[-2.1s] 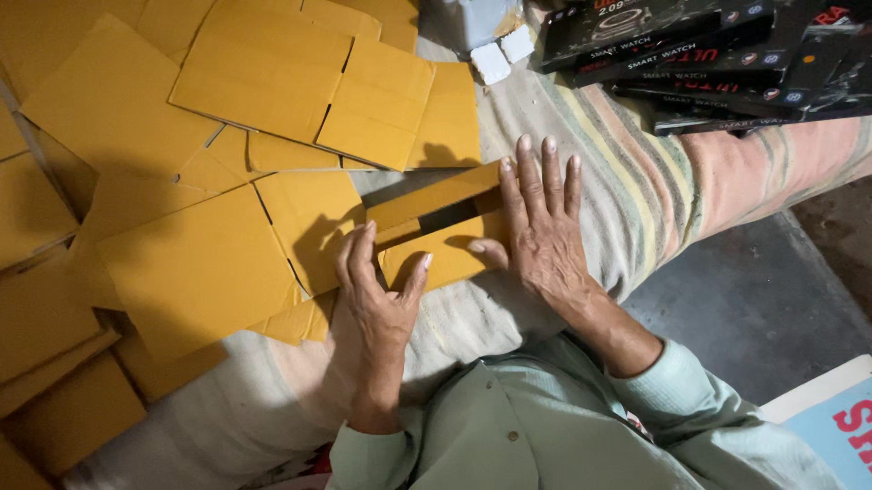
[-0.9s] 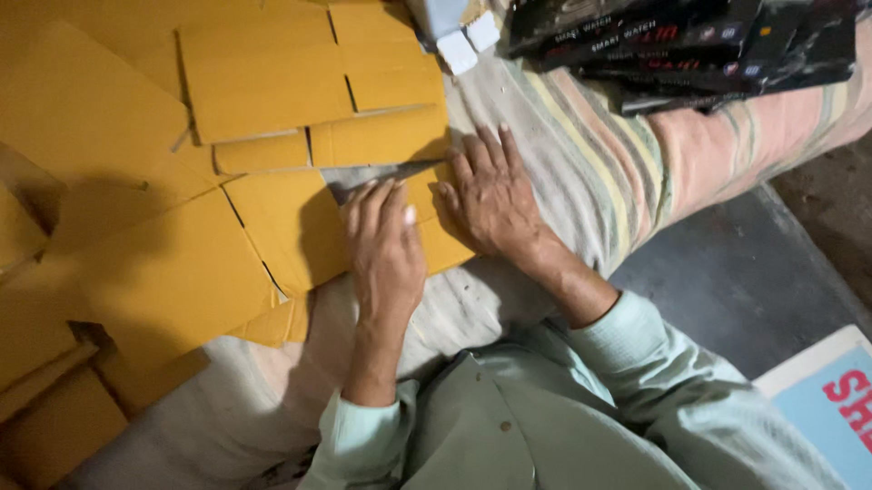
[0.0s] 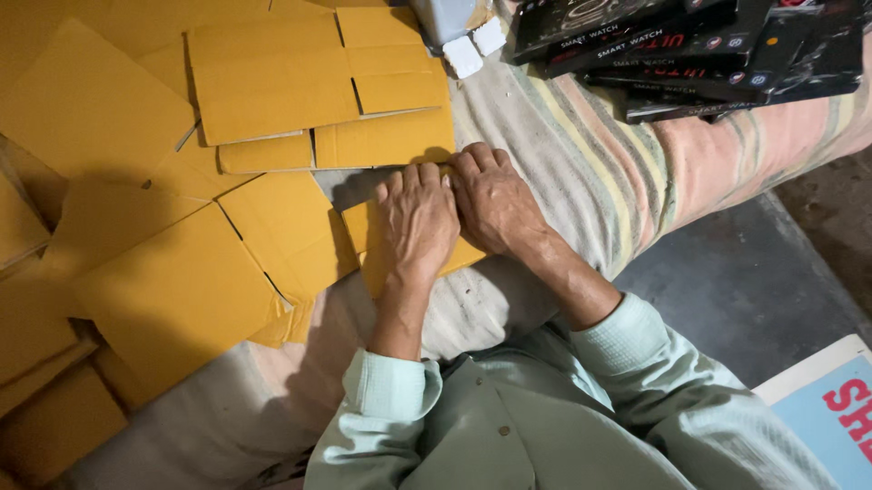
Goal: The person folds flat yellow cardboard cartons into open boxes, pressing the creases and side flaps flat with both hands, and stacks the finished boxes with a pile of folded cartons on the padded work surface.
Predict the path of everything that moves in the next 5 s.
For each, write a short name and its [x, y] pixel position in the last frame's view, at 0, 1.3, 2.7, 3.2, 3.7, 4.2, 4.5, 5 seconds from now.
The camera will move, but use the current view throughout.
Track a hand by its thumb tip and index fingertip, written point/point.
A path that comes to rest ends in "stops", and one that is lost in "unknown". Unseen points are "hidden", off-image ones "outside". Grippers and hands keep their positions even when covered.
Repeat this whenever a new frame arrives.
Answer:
flat yellow cardboard carton: [211, 279] [225, 313] [228, 318] [249, 337] [257, 350] [261, 367] stops
left hand: [450, 177]/[435, 181] [357, 189]/[354, 173] [377, 192]/[373, 205] [441, 191]/[432, 181] [373, 194]/[366, 202] [425, 192]/[414, 195] [384, 197]/[378, 206] [367, 195]/[367, 209]
right hand: [447, 187]/[446, 169] [353, 213]/[353, 194] [435, 168]/[450, 168] [437, 164]/[450, 160] [440, 158]/[449, 160] [443, 162]/[452, 159] [432, 168]/[437, 153] [371, 206]/[389, 197]

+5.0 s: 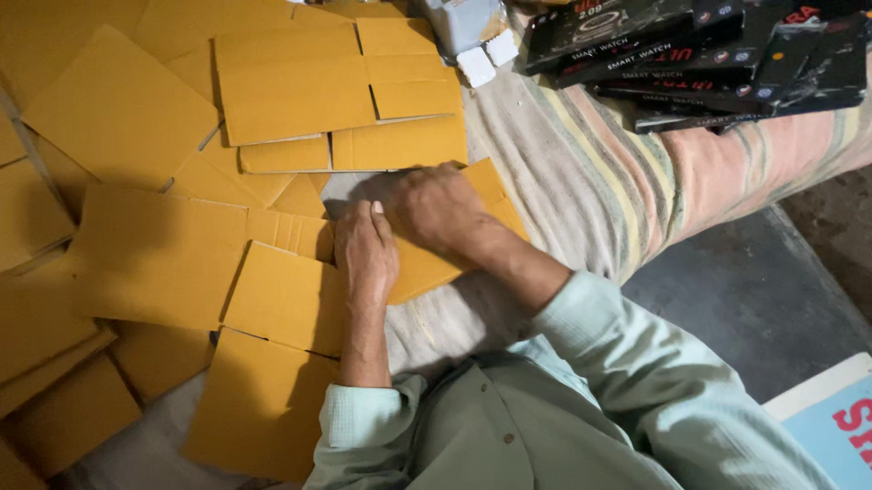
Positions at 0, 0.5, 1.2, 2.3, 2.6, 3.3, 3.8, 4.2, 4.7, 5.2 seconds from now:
flat yellow cardboard carton: [275, 361] [275, 361] [275, 361] [275, 361] [275, 361] [275, 361] [275, 361] [275, 361] [275, 361] [285, 380]
left hand: [380, 199]/[378, 212] [382, 195]/[380, 205] [391, 196]/[386, 200] [468, 194]/[459, 186] [416, 193]/[406, 196] [439, 192]/[425, 202] [405, 208]/[400, 195] [410, 218]/[408, 185] [456, 299]/[419, 226] [451, 298]/[421, 228]
right hand: [384, 208]/[401, 200] [372, 211]/[389, 201] [455, 170]/[469, 163] [456, 175]/[460, 166] [458, 167]/[463, 157] [452, 162]/[458, 149] [388, 212]/[410, 198] [445, 210]/[461, 160] [450, 277]/[429, 203] [464, 291]/[455, 203]

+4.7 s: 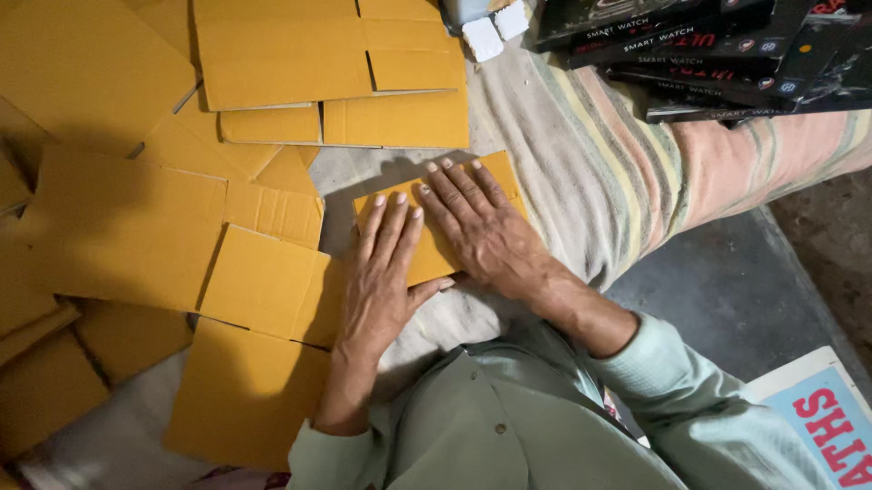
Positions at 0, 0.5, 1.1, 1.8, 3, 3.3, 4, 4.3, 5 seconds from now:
flat yellow cardboard carton: [260, 348] [267, 364] stops
left hand: [448, 285]/[414, 209] [443, 284]/[415, 211] [436, 226]/[402, 182] [405, 206]/[373, 165] [377, 211]/[340, 181] [403, 184]/[378, 162] [380, 194]/[344, 152] [390, 200]/[366, 157] [401, 208]/[371, 170]
right hand: [443, 262]/[425, 184] [456, 278]/[452, 186] [445, 232]/[454, 165] [436, 194]/[448, 132] [474, 174]/[487, 115] [420, 165]/[434, 106] [463, 158]/[485, 94] [458, 166]/[469, 100] [484, 186]/[485, 123]

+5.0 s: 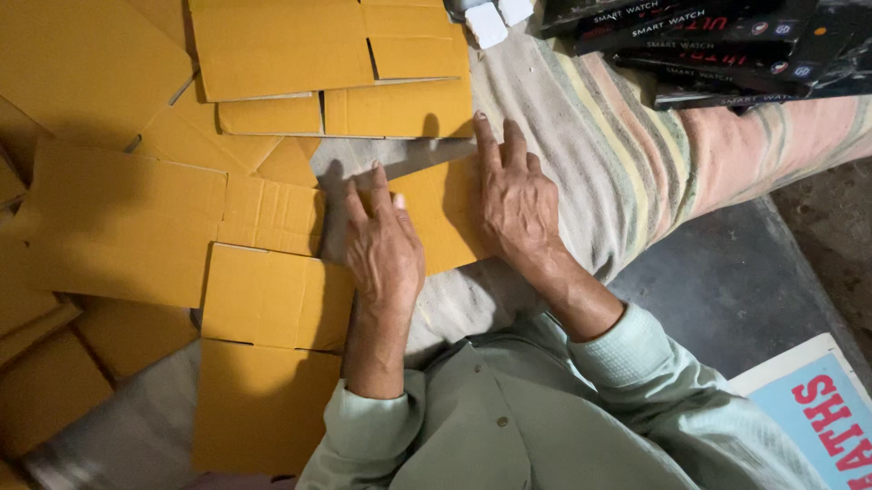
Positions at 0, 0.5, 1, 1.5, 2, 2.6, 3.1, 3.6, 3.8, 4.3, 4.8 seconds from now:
left hand: [404, 200]/[373, 162] [421, 203]/[370, 169] [401, 202]/[366, 166] [400, 200]/[365, 167] [419, 207]/[366, 172] [394, 200]/[363, 167] [408, 201]/[385, 171] [412, 203]/[403, 165] [410, 201]/[381, 167] stops
right hand: [488, 177]/[488, 112] [441, 189]/[481, 121] [464, 173]/[483, 116] [483, 175]/[485, 122] [445, 205]/[479, 138] [481, 180]/[484, 127] [466, 175]/[476, 135] [456, 184]/[467, 138] [461, 181]/[478, 137] [454, 195]/[479, 145] [438, 206]/[472, 141]

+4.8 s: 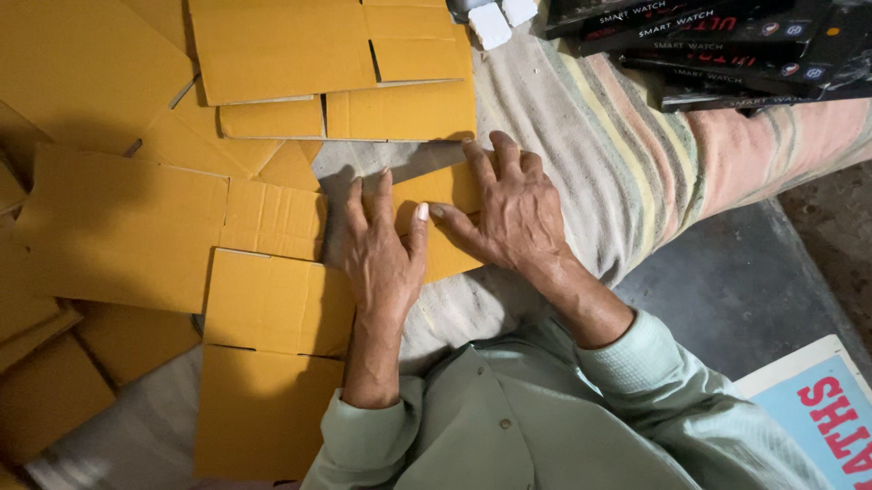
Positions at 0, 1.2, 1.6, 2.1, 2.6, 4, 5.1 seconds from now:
left hand: [422, 210]/[383, 173] [429, 210]/[387, 167] [416, 206]/[391, 169] [419, 207]/[391, 169] [418, 210]/[392, 172] [411, 211]/[377, 171] [389, 224]/[377, 179]
right hand: [441, 210]/[475, 144] [444, 201]/[471, 139] [455, 188]/[468, 133] [450, 195]/[468, 136] [449, 195]/[462, 138] [447, 196]/[465, 141] [406, 218]/[406, 164]

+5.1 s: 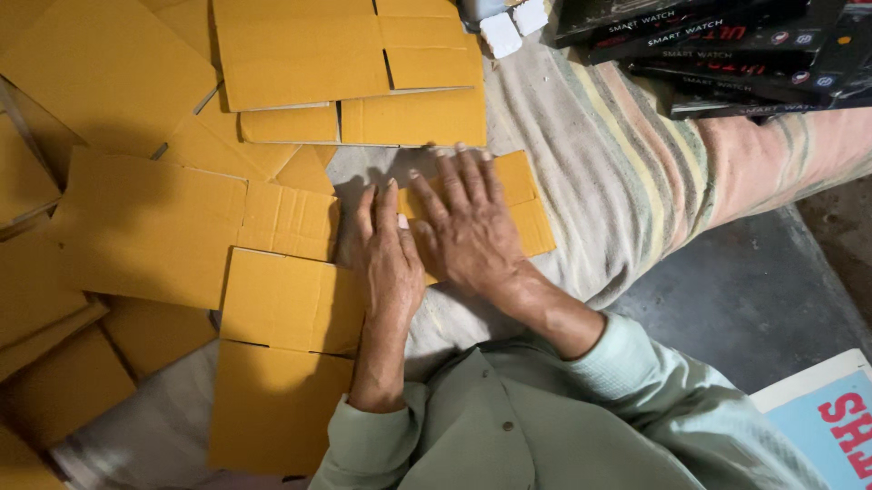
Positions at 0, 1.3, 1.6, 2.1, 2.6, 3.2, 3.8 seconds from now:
yellow cardboard box: [456, 222] [451, 224] [458, 218] [457, 220] [452, 220] [451, 216] [450, 199]
left hand: [400, 227]/[389, 183] [411, 215]/[395, 178] [430, 235]/[414, 193] [454, 279]/[406, 210] [420, 245]/[385, 204] [422, 224]/[380, 192] [407, 237]/[363, 171]
right hand: [416, 221]/[417, 169] [470, 197]/[480, 138] [433, 268]/[426, 197] [489, 273]/[494, 166] [490, 216]/[507, 152] [476, 201]/[526, 140] [510, 212]/[511, 123]

